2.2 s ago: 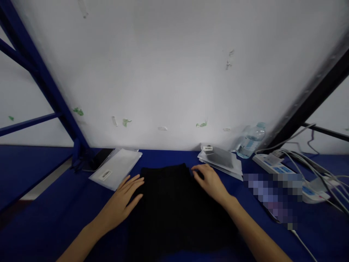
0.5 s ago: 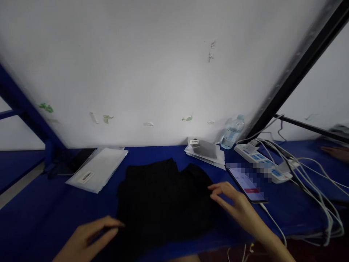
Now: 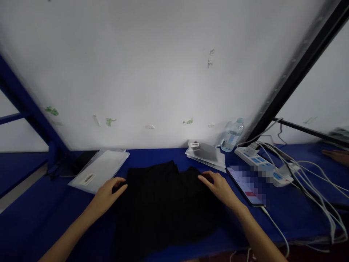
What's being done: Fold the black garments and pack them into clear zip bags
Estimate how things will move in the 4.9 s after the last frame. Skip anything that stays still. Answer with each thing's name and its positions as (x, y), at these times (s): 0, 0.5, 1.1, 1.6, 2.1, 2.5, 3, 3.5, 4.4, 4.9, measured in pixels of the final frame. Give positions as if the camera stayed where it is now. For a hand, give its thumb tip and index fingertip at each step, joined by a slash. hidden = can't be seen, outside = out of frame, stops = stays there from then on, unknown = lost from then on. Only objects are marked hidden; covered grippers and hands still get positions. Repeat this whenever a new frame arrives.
black garment: (169, 195) (168, 192) (172, 191) (154, 191) (160, 190) (155, 190) (143, 199) (157, 196) (150, 204) (154, 202)
clear zip bag with barcode label: (99, 171) (99, 171) (99, 171) (99, 171) (99, 171) (99, 171) (99, 171) (99, 170) (128, 176) (147, 179)
left hand: (127, 184)/(126, 181) (127, 186)/(127, 186) (135, 180)/(136, 180) (133, 181)/(135, 185) (133, 182)/(137, 187) (137, 185)/(140, 190) (141, 194)/(140, 189) (118, 172)/(113, 173) unknown
right hand: (200, 176)/(201, 175) (195, 182)/(198, 178) (206, 177)/(210, 180) (157, 188)/(162, 188) (181, 182)/(184, 184) (175, 179)/(179, 177) (134, 223)/(140, 197) (150, 196)/(162, 187) (159, 200)/(157, 193) (159, 199)/(155, 199)

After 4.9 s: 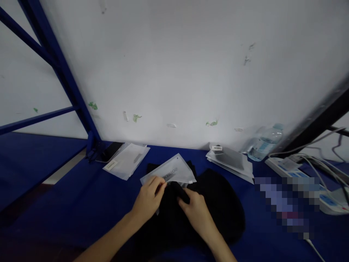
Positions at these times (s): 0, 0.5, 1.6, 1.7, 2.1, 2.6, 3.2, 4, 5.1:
black garment: (173, 198) (177, 186) (174, 180) (175, 180) (171, 179) (168, 179) (164, 181) (168, 182) (221, 155)
clear zip bag with barcode label: (169, 175) (169, 178) (166, 179) (167, 180) (165, 180) (165, 181) (163, 182) (166, 183) (218, 155)
left hand: (164, 183)/(165, 188) (171, 193)/(170, 199) (166, 193)/(170, 198) (165, 191)/(169, 195) (164, 193)/(168, 195) (167, 210)/(177, 195) (186, 185)/(190, 183) (147, 210)/(154, 212) (158, 197)/(163, 179)
right hand: (179, 196)/(174, 195) (186, 181)/(180, 184) (174, 184)/(172, 187) (169, 187)/(169, 186) (171, 182)/(169, 184) (196, 180)/(190, 175) (191, 178)/(192, 177) (194, 180)/(194, 177) unknown

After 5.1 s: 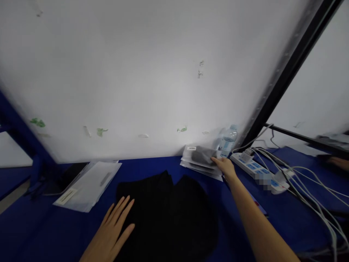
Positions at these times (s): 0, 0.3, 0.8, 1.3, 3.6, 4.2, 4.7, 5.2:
black garment: (193, 161) (201, 155) (189, 153) stops
black garment: (166, 217) (166, 217) (166, 217) (166, 217) (163, 229) (162, 215) (166, 209) (147, 210)
clear zip bag with barcode label: (190, 161) (198, 155) (187, 156) stops
left hand: (130, 224)/(135, 200) (130, 228)/(137, 207) (130, 235)/(138, 213) (129, 227)/(136, 206) unknown

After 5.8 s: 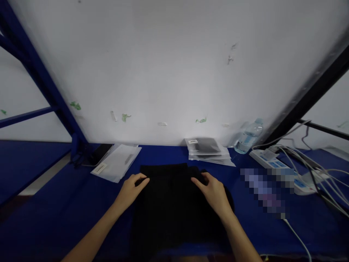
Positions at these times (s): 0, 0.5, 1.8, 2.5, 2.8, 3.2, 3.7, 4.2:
black garment: (172, 189) (155, 191) (162, 193) (176, 206) (178, 200) (180, 197) (182, 194) (172, 197)
clear zip bag with barcode label: (116, 162) (116, 162) (115, 162) (165, 184) (167, 184) (166, 187) (174, 183) (167, 194)
left hand: (147, 178)/(148, 181) (145, 175)/(148, 184) (126, 164)/(126, 168) (164, 194)/(165, 199) (167, 203)/(172, 204) (175, 199)/(177, 202) (176, 195)/(178, 198) (152, 211)/(149, 214)
right hand: (193, 178)/(196, 180) (146, 205)/(155, 182) (161, 190)/(162, 181) (177, 203)/(174, 195) (184, 199)/(181, 188) (185, 188)/(183, 195) (186, 194)/(184, 194) (188, 201)/(185, 201)

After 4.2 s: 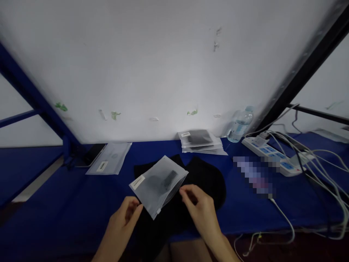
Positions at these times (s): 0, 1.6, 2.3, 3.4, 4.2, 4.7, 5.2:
black garment: (164, 189) (157, 200) (166, 192) (199, 133) stops
black garment: (185, 204) (185, 204) (185, 204) (185, 204) (175, 201) (176, 203) (173, 195)
clear zip bag with barcode label: (159, 186) (153, 199) (162, 192) (197, 134) stops
right hand: (178, 191)/(177, 191) (167, 186)/(163, 189) (175, 184)/(169, 186) (205, 138)/(204, 146) (200, 169)/(196, 167) (209, 184)/(204, 180) (215, 196)/(213, 195)

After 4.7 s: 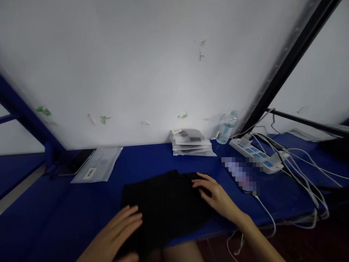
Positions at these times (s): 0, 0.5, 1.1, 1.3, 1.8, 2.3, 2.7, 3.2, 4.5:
black garment: (166, 207) (164, 199) (167, 189) (171, 189) (158, 192) (167, 193) (151, 191) (151, 194) (145, 216)
clear zip bag with barcode label: (98, 164) (98, 164) (98, 164) (98, 164) (98, 164) (98, 164) (98, 164) (98, 164) (142, 192)
right hand: (199, 185)/(194, 182) (204, 197)/(203, 197) (203, 179)/(208, 182) (210, 175)/(213, 177) (165, 191)/(166, 186) (189, 179)/(193, 178) (151, 199)/(156, 187) (165, 190)/(166, 183) (156, 206)/(154, 194)

